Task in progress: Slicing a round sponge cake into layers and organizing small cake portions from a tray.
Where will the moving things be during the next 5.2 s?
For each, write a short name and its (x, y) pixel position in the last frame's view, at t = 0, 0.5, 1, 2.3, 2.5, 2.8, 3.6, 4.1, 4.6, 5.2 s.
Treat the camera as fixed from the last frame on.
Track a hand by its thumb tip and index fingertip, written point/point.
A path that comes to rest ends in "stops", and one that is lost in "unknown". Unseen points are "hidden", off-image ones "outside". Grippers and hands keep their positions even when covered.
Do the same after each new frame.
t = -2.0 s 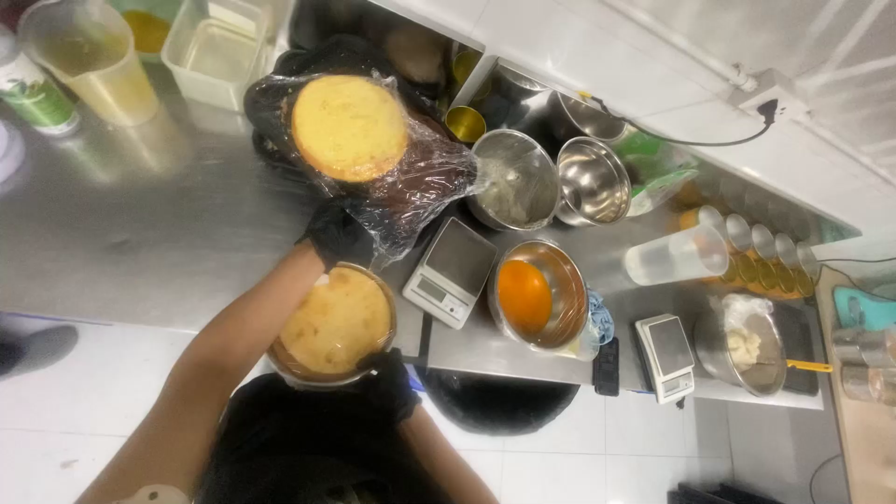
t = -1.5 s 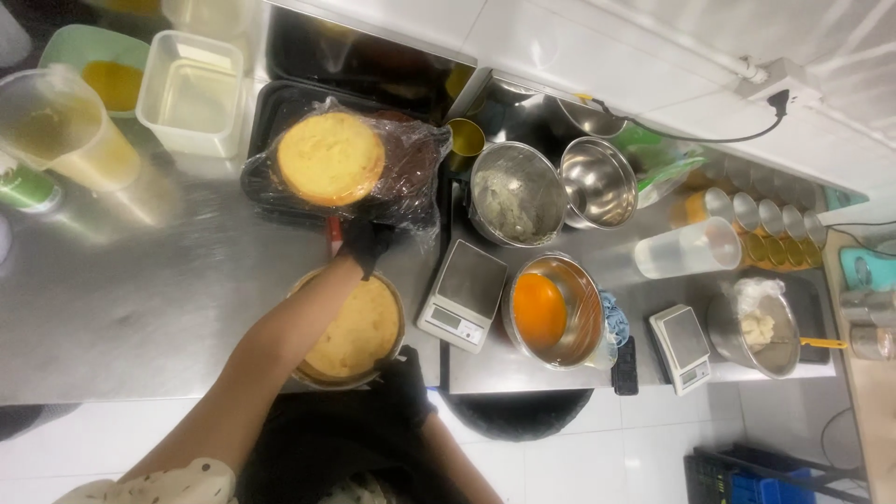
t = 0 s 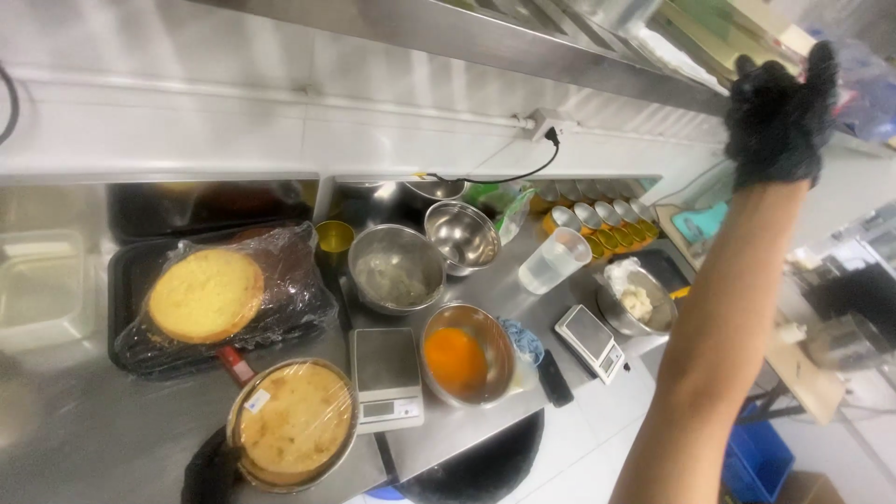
film-wrapped cake in round metal tin: (294, 423) (291, 446) (236, 475) (177, 445) stops
round yellow sponge cake: (206, 295) (206, 295) (206, 295) (206, 295) (206, 295) (22, 334) (79, 348) outside outside outside
clear plastic wrap sheet: (252, 291) (252, 291) (252, 291) (141, 341) (196, 355) (160, 377) (133, 364) (45, 348) stops
cream cutting board with green pattern: (735, 42) (559, 252) (409, 431) outside outside outside stops
long red-handled cake knife: (235, 365) (235, 365) (235, 365) (235, 365) (235, 365) (235, 365) (235, 365) (235, 365) (203, 372) (187, 422)
left hand: (242, 449)/(240, 426) outside outside outside outside (151, 459)/(124, 403) (116, 302)/(133, 294) outside outside outside
right hand: (834, 51)/(778, 59) (667, 143)/(657, 137) outside (185, 293)/(187, 278) (198, 306)/(202, 301) (202, 289)/(212, 281) (229, 322)/(234, 298) outside (160, 397)/(182, 381) (158, 469)/(172, 418)

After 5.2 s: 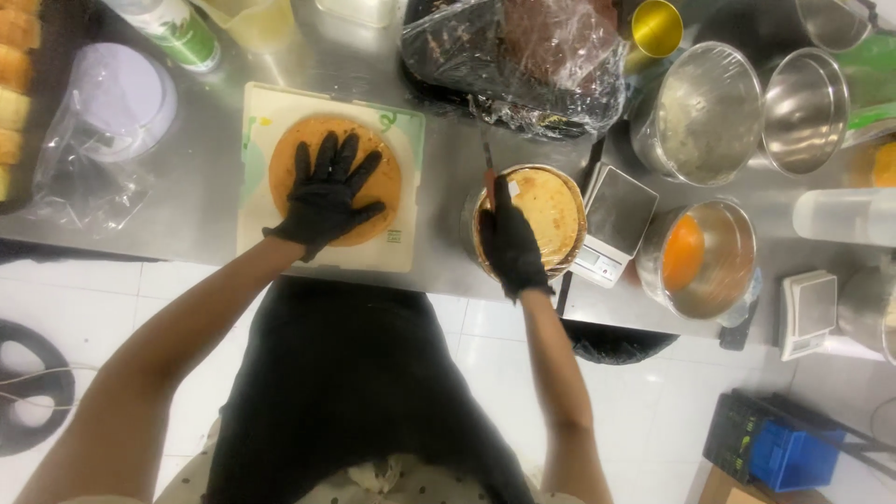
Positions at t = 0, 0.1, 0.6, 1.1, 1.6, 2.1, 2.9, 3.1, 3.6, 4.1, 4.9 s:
round yellow sponge cake: (335, 179) (335, 179) (335, 179) (370, 171) (375, 158) (365, 160) (345, 156) (328, 157) (326, 162) (327, 163) (331, 169)
long red-handled cake knife: (490, 175) (486, 203) (423, 289) (419, 270) (432, 266) (411, 269) (399, 249) (354, 238) (341, 229) (317, 243) (317, 236)
left hand: (380, 212)/(376, 154) (381, 212)/(376, 151) (400, 244)/(418, 191) (371, 265)/(405, 209) (381, 231)/(406, 191) (386, 174)/(355, 107) (356, 204)/(325, 115) (332, 206)/(304, 113) (311, 147)/(280, 88) (306, 142)/(277, 91) (304, 121)/(309, 67)
right hand: (484, 217)/(502, 175) (491, 266)/(508, 226) (408, 348)/(409, 331) (396, 316)/(401, 294) (414, 315)/(416, 290) (401, 318)/(402, 298) (388, 346)/(404, 308) (357, 337)/(373, 296) (360, 334)/(374, 304) (364, 340)/(353, 313) (357, 345)/(357, 315)

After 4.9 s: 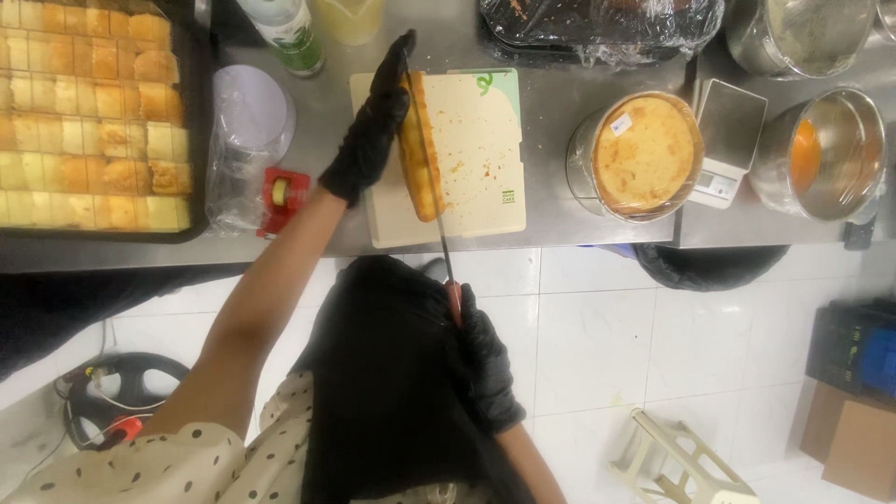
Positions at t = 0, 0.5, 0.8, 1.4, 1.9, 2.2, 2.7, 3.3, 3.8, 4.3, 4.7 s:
round yellow sponge cake: (419, 147) (427, 154) (422, 158) (422, 166) (416, 168) (418, 168) (420, 170) (429, 143) (454, 166) stops
long red-handled cake knife: (435, 210) (444, 214) (454, 248) (453, 255) (452, 252) (450, 258) (450, 260) (498, 239) (507, 237) (507, 216) (496, 214)
left hand: (404, 98)/(403, 40) (406, 155)/(431, 114) (394, 157)/(427, 131) (397, 164)/(431, 134) (394, 165)/(426, 135) (395, 167)/(432, 134) (398, 168)/(434, 135) (413, 102)/(410, 112) (482, 215)/(499, 163) (481, 206)/(495, 157) (489, 196)/(496, 147)
right hand: (472, 317)/(463, 289) (478, 332)/(470, 304) (477, 353)/(487, 309) (478, 351)/(488, 314) (476, 352)/(486, 313) (476, 358)/(482, 317) (473, 358)/(480, 318) (499, 323)/(502, 292) (502, 303)/(497, 277) (505, 284)/(495, 260) (497, 275)/(488, 253)

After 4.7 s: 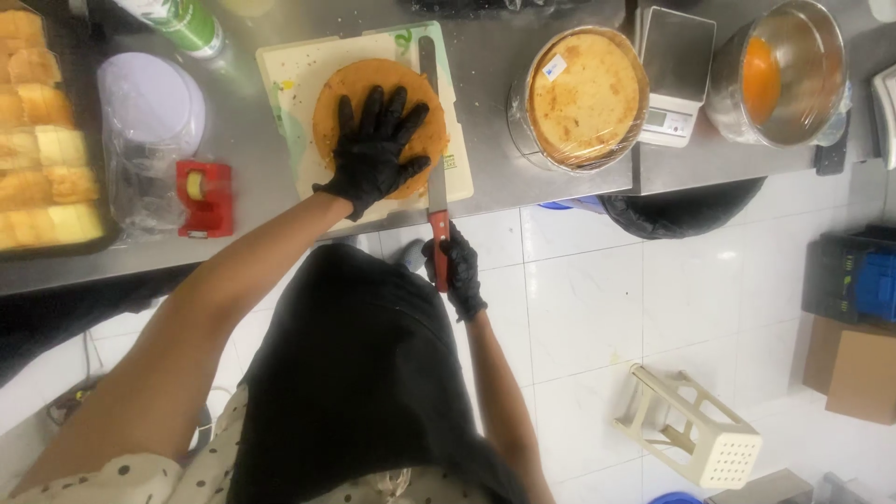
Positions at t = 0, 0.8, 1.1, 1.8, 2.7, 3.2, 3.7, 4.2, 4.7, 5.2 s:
round yellow sponge cake: (379, 129) (374, 120) (372, 118) (373, 116) (372, 111) (385, 120) (387, 115) (386, 122) stops
long red-handled cake knife: (435, 179) (411, 194) (410, 193) (414, 214) (403, 210) (392, 199) (385, 190) (373, 192) (370, 209) (421, 157)
thin brown cake crust slice: hidden hidden hidden hidden hidden (389, 118) (389, 118) (389, 118) (389, 118) (414, 120)
left hand: (423, 162)/(420, 107) (425, 144)/(408, 89) (380, 130)/(374, 75) (382, 120)/(352, 72) (329, 87)/(312, 50) (336, 106)/(322, 80) (339, 115)/(319, 87) (341, 111)/(314, 79) (342, 113)/(306, 72) (364, 151)/(312, 74)
right hand: (445, 243)/(437, 222) (425, 241)/(416, 219) (425, 233)/(415, 212) (434, 262)/(427, 239) (428, 267)/(423, 247) (415, 247)/(407, 226) (408, 242)/(402, 221) (399, 256)/(396, 232) (397, 256)/(393, 232) (435, 226)/(412, 212)

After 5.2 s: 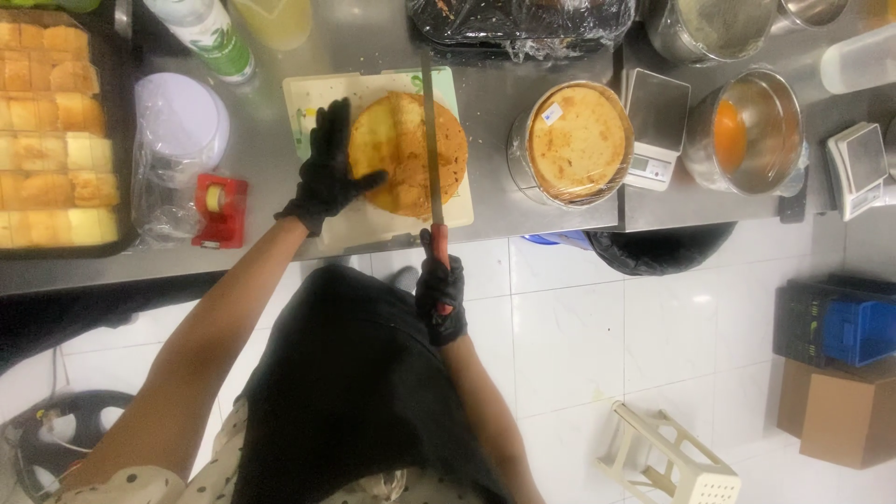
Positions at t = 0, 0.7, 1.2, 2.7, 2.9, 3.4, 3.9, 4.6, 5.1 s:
round yellow sponge cake: (403, 154) (403, 155) (403, 155) (403, 155) (404, 171) (396, 168) (394, 167) (387, 165) (385, 164)
long red-handled cake knife: (434, 185) (522, 264) (517, 280) (587, 336) (527, 284) (475, 200) (465, 211) (463, 203) (463, 220)
thin brown cake crust slice: (431, 151) (438, 124) (452, 142) hidden hidden hidden hidden hidden hidden
left hand: (385, 177)/(344, 105) (428, 155)/(440, 135) (442, 153)/(457, 135) (530, 267)/(546, 241) (474, 197)/(473, 147) (454, 196)/(451, 145) (454, 201)/(462, 149) (457, 185)/(452, 136) (455, 179)/(444, 131)
right hand: (443, 250)/(421, 236) (507, 336)/(490, 305) (497, 350)/(489, 331) (594, 404)/(579, 386) (551, 334)/(535, 313) (488, 277)/(484, 254) (469, 281)/(468, 261) (477, 272)/(470, 249) (480, 287)/(472, 261)

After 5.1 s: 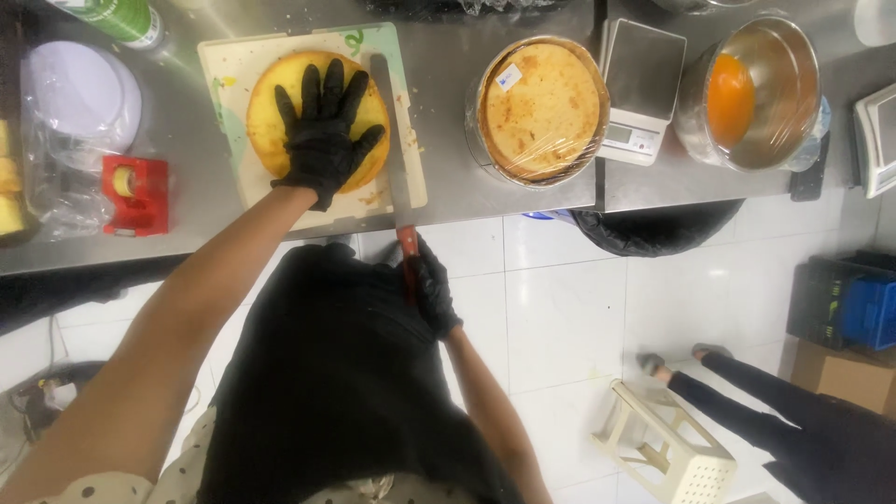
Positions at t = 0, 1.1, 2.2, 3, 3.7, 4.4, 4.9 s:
long red-handled cake knife: (399, 182) (381, 196) (376, 214) (369, 207) (360, 202) (366, 223) (354, 217)
left hand: (379, 133)/(362, 77) (362, 117)/(335, 56) (344, 108)/(318, 63) (337, 115)/(314, 62) (308, 109)/(277, 57) (298, 100)/(270, 57) (290, 115)/(233, 77)
right hand: (419, 256)/(414, 228) (397, 239)/(395, 219) (398, 266)/(392, 238) (393, 258)/(388, 234) (382, 235)/(377, 213) (391, 270)/(391, 247) (379, 253)/(372, 233)

